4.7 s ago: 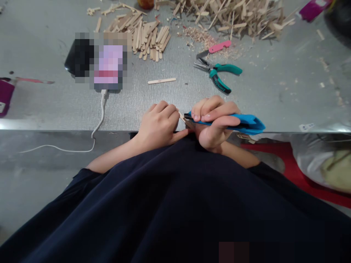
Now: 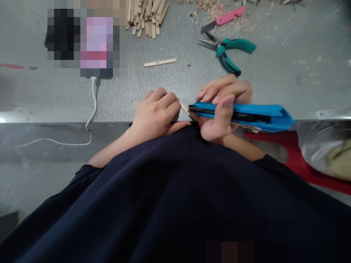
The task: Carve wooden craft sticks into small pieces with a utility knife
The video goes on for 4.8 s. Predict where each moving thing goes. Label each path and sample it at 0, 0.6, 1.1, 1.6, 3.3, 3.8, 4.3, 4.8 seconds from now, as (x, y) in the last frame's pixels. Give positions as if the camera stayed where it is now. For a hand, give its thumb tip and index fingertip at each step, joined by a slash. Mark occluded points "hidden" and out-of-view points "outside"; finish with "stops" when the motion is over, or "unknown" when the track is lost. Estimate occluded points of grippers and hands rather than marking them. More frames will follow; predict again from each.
blue utility knife: (239, 115) (239, 104) (239, 96) (236, 95) (231, 117) (234, 108) (234, 116) (233, 122)
left hand: (192, 129)/(177, 112) (193, 128)/(179, 113) (194, 126)/(180, 113) (194, 124)/(180, 113) (192, 126)/(179, 113) (192, 128)/(179, 112) (192, 121)/(179, 113) (193, 129)/(178, 113)

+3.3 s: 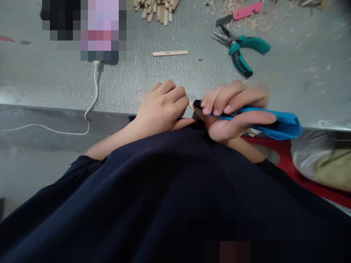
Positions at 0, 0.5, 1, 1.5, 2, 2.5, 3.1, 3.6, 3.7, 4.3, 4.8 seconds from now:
blue utility knife: (247, 118) (251, 108) (247, 116) (244, 122) (245, 125) (246, 126) (248, 128) (249, 126) (243, 125) (251, 119) (267, 44)
wooden craft stick: (191, 105) (191, 106) (191, 105) (191, 105) (191, 105) (191, 105) (192, 105) (191, 108) (187, 104) (186, 100) (183, 99)
left hand: (198, 124)/(184, 110) (198, 125)/(184, 108) (198, 119)/(184, 109) (199, 127)/(183, 110) (199, 123)/(182, 110) (198, 130)/(183, 110) (199, 125)/(183, 110) (187, 102)/(185, 106) (181, 98)/(180, 105) (175, 96)/(174, 105) (169, 97)/(166, 90)
right hand: (283, 115)/(225, 112) (263, 98)/(224, 97) unknown

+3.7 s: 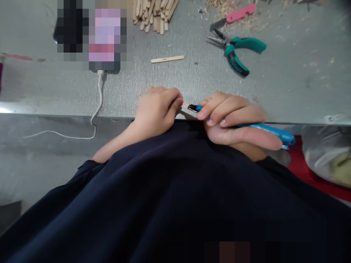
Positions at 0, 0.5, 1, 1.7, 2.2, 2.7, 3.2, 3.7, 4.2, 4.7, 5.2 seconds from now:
blue utility knife: (241, 123) (246, 118) (253, 46) (225, 18) (212, 27) (216, 34) (211, 28) (218, 46) (211, 82) (210, 83) (220, 67)
wooden craft stick: (185, 106) (184, 102) (182, 101) (170, 97) (174, 109) (185, 73) (185, 70) (179, 73) (177, 74) (177, 75) (184, 49)
left hand: (179, 101)/(179, 107) (173, 99)/(174, 108) (168, 100)/(165, 94) (173, 123)/(166, 111) (159, 104)/(162, 108) (177, 53)/(176, 51) (193, 48)/(186, 57) (174, 74)/(173, 83) (170, 82)/(173, 69) (172, 80)/(170, 84) (179, 57)/(179, 61)
right hand: (231, 119)/(205, 117) (298, 143)/(235, 109) (241, 27)/(231, 48) outside/(227, 4) (200, 58)/(200, 45) (182, 75)/(199, 74) (176, 66)/(193, 65) (201, 46)/(209, 32) (190, 84)/(196, 82) (188, 86)/(196, 80) (197, 53)/(208, 58)

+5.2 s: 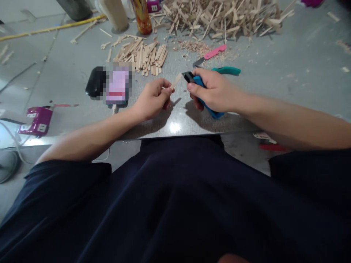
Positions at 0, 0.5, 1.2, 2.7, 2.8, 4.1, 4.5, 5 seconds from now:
blue utility knife: (202, 94) (203, 102) (202, 102) (200, 107) (200, 107) (203, 105) stops
wooden craft stick: (174, 84) (176, 89) (177, 88) (178, 93) (178, 93) (178, 92) stops
left hand: (172, 89)/(172, 92) (180, 93)/(176, 99) (180, 95)/(178, 100) (186, 98)/(178, 110) (184, 99)/(178, 112) (186, 96)/(178, 110) (183, 95)/(179, 107) (182, 96)/(179, 110)
right hand: (182, 87)/(191, 89) (188, 101)/(176, 96) (180, 102)/(177, 100) (183, 103)/(180, 104) (182, 103)/(179, 105) (183, 99)/(178, 104) stops

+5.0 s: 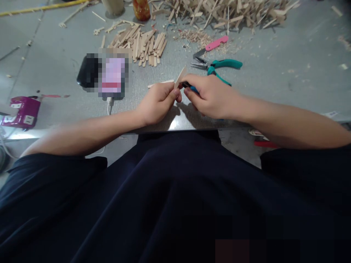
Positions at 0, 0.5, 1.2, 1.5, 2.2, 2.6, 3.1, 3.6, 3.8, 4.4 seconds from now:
wooden craft stick: (178, 80) (178, 87) (179, 76) (181, 76) (182, 77) (181, 77) (181, 80) (179, 83) (179, 81) (179, 71)
left hand: (182, 88)/(178, 103) (181, 95)/(176, 107) (184, 83)/(180, 98) (189, 83)/(179, 101) (187, 84)/(181, 101) (188, 83)/(181, 101) (181, 91)/(179, 104) (185, 89)/(175, 105) (190, 89)/(177, 104) (186, 82)/(179, 99)
right hand: (184, 92)/(176, 95) (185, 96)/(180, 100) (186, 83)/(180, 85) (187, 92)/(179, 96) (186, 93)/(180, 99) (185, 94)/(182, 99) (185, 96)/(179, 96) (188, 98)/(179, 94) (187, 97)/(178, 96) (183, 89)/(176, 94)

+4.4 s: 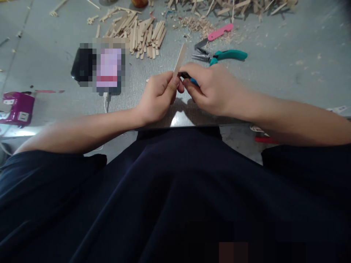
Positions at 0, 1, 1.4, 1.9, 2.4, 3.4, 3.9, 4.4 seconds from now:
blue utility knife: (201, 88) (199, 96) (200, 96) (206, 95) (206, 102) (210, 109) (211, 108) (208, 99)
wooden craft stick: (179, 63) (178, 75) (180, 75) (179, 67) (182, 70) (179, 81) (179, 82) (183, 68)
left hand: (186, 75)/(179, 93) (186, 82)/(177, 101) (186, 85)/(176, 101) (184, 75)/(175, 97) (183, 78)/(177, 98) (183, 95)/(175, 103) (182, 95)/(175, 103) (187, 79)/(180, 91)
right hand: (183, 83)/(176, 89) (184, 91)/(177, 96) (183, 91)/(179, 97) (186, 83)/(182, 92) (174, 89)/(183, 94) (182, 93)/(189, 103) (181, 93)/(187, 103) (177, 80)/(187, 87)

